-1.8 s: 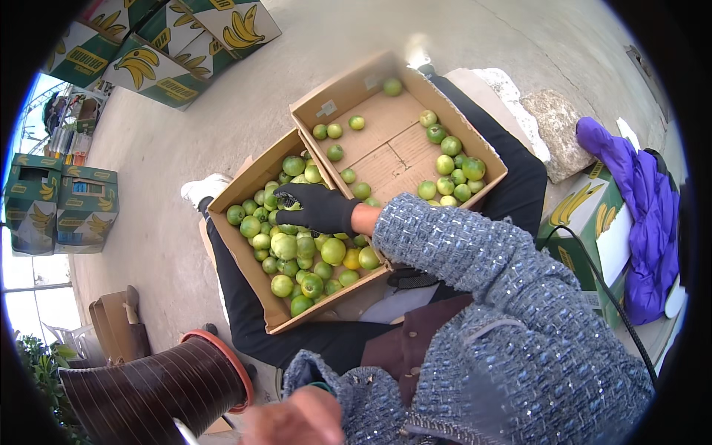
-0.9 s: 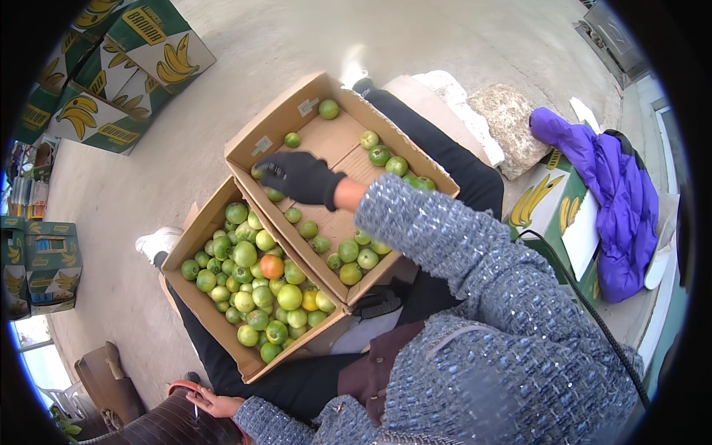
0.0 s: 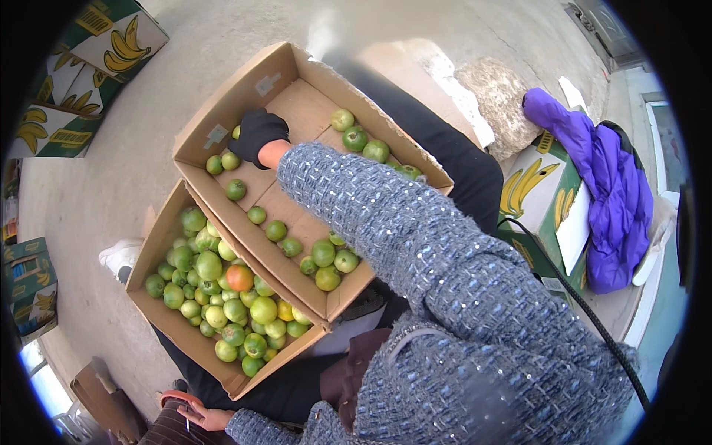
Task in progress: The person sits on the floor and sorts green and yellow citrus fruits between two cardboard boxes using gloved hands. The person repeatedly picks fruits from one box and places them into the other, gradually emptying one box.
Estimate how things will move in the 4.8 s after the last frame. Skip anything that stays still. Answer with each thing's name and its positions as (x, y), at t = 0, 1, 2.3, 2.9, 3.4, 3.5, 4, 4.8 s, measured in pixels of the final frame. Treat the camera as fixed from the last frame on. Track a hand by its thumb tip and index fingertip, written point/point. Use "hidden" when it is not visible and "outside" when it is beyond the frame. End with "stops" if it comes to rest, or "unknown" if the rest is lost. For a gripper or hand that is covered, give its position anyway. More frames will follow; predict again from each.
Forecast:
pale green fruit: (230, 160) (230, 160) (216, 162) (162, 215) (174, 254) hidden hidden hidden
right hand: (239, 139)/(252, 125) (165, 229)/(174, 224) (218, 169)/(223, 151) (166, 225)/(165, 197) (168, 274)/(160, 247) (167, 280)/(154, 256) (251, 184)/(236, 166) (204, 264)/(188, 244)

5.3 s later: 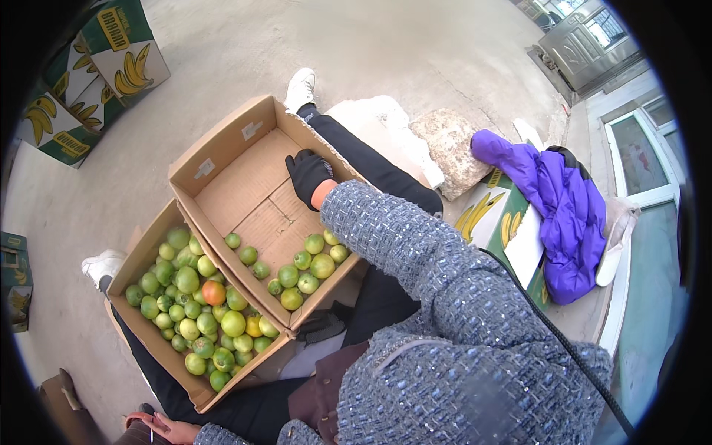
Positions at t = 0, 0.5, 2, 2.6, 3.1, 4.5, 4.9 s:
round green fruit: (337, 191) (337, 191) (337, 191) (337, 191) (337, 191) (219, 250) (164, 339)
right hand: (302, 177)/(299, 162) (300, 183)/(302, 173) (165, 288)/(169, 294) (185, 219)/(178, 217) (208, 395)/(198, 392) (244, 255)/(221, 240) (189, 346)/(176, 344)

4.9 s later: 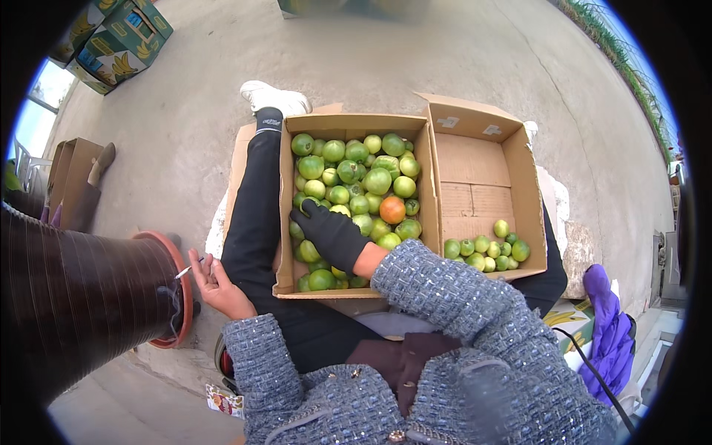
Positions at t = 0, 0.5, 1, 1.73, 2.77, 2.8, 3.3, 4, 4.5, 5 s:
white cigarette: (184, 271) (183, 265) (172, 268) (179, 267) (176, 270) (176, 268) (171, 251) (199, 242) (265, 223) hidden
large green fruit: (520, 251) (520, 251) (520, 251) (345, 240) hidden hidden hidden hidden hidden hidden
left hand: (213, 262)/(190, 251) (212, 258)/(191, 246) (194, 258)/(178, 247) (208, 259)/(188, 248) (202, 257)/(184, 245) (201, 257)/(183, 245) (191, 256)/(191, 251) (189, 261)/(183, 261) (287, 279)/(289, 238) unknown
right hand: (314, 230)/(301, 218) (293, 265)/(295, 256) (441, 220)/(442, 213) (348, 254)/(340, 231) (436, 240)/(441, 209) (456, 236)/(465, 207) (490, 228)/(498, 211) (487, 230)/(494, 213) (485, 231)/(489, 217) (499, 230)/(492, 214)

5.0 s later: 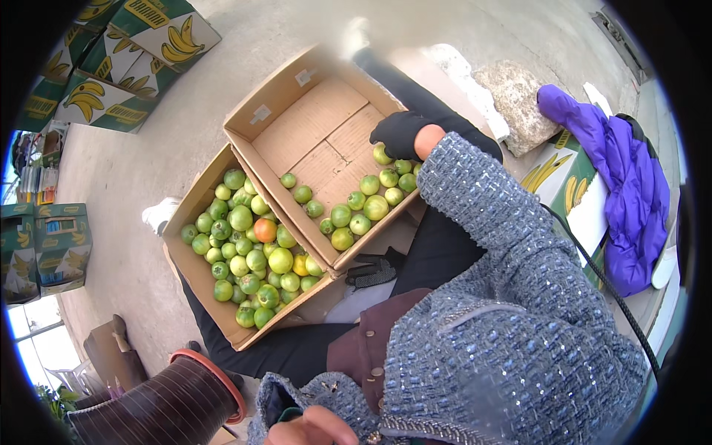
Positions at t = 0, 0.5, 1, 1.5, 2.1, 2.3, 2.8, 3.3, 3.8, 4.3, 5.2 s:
white cigarette: hidden hidden hidden hidden hidden hidden hidden (149, 396) (190, 365) stops
pale yellow-green fruit: (383, 154) (378, 155) (259, 234) (256, 258) hidden hidden hidden hidden hidden hidden hidden
large light green fruit: (376, 207) (376, 207) (376, 207) (376, 207) (376, 207) (376, 207) (376, 207) (376, 207) (376, 207) (376, 207) (309, 205)
left hand: outside outside outside outside outside outside outside (164, 430)/(140, 392) (197, 349)/(189, 347) stops
right hand: (389, 151)/(374, 141) (383, 162)/(376, 151) (271, 247)/(248, 224) (274, 275)/(270, 272) (350, 147)/(338, 132) (404, 146)/(402, 139) (399, 139)/(396, 137) (266, 216)/(269, 217) (336, 135)/(335, 130) (388, 174)/(385, 161) (316, 225)/(307, 191)

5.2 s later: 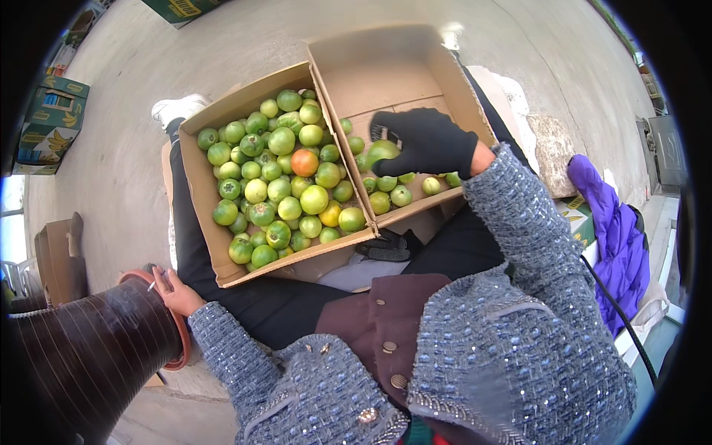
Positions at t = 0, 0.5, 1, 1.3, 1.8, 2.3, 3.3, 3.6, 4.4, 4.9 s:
pale green fruit: (420, 161) (420, 161) (420, 161) (420, 161) (420, 161) (404, 154) hidden hidden hidden hidden
round green fruit: (388, 180) (388, 180) (388, 180) (388, 180) (388, 180) (388, 180) (388, 180) (388, 180) (386, 181) (385, 144)
right hand: (379, 177)/(377, 141) (249, 229)/(246, 225) (262, 228)/(243, 222) (394, 146)/(387, 117) (434, 169)/(435, 158) (421, 170)/(396, 147) (299, 237)/(266, 224) (277, 257)/(259, 249) (386, 196)/(377, 170) (380, 156)/(377, 134)

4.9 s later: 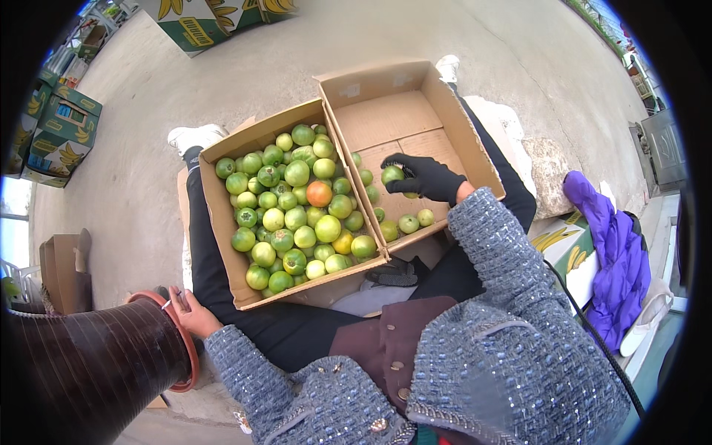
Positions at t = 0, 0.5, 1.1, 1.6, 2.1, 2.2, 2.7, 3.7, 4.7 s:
white cigarette: (166, 304) (170, 303) (169, 303) (164, 303) (164, 301) (166, 300) (157, 291) hidden hidden
round green fruit: (393, 176) (289, 147) hidden hidden hidden hidden hidden hidden hidden
left hand: (185, 293)/(172, 287) (189, 292)/(176, 287) (188, 292)/(175, 286) (181, 290)/(170, 285) (182, 289)/(169, 284) (184, 289)/(171, 284) (187, 285)/(161, 272) unknown
right hand: (388, 187)/(384, 167) (293, 154)/(291, 126) (278, 139)/(277, 134) (447, 133)/(445, 127) (449, 213)/(448, 183) (450, 210)/(448, 184) (452, 208)/(448, 183) (448, 207)/(443, 184) (444, 208)/(440, 184)

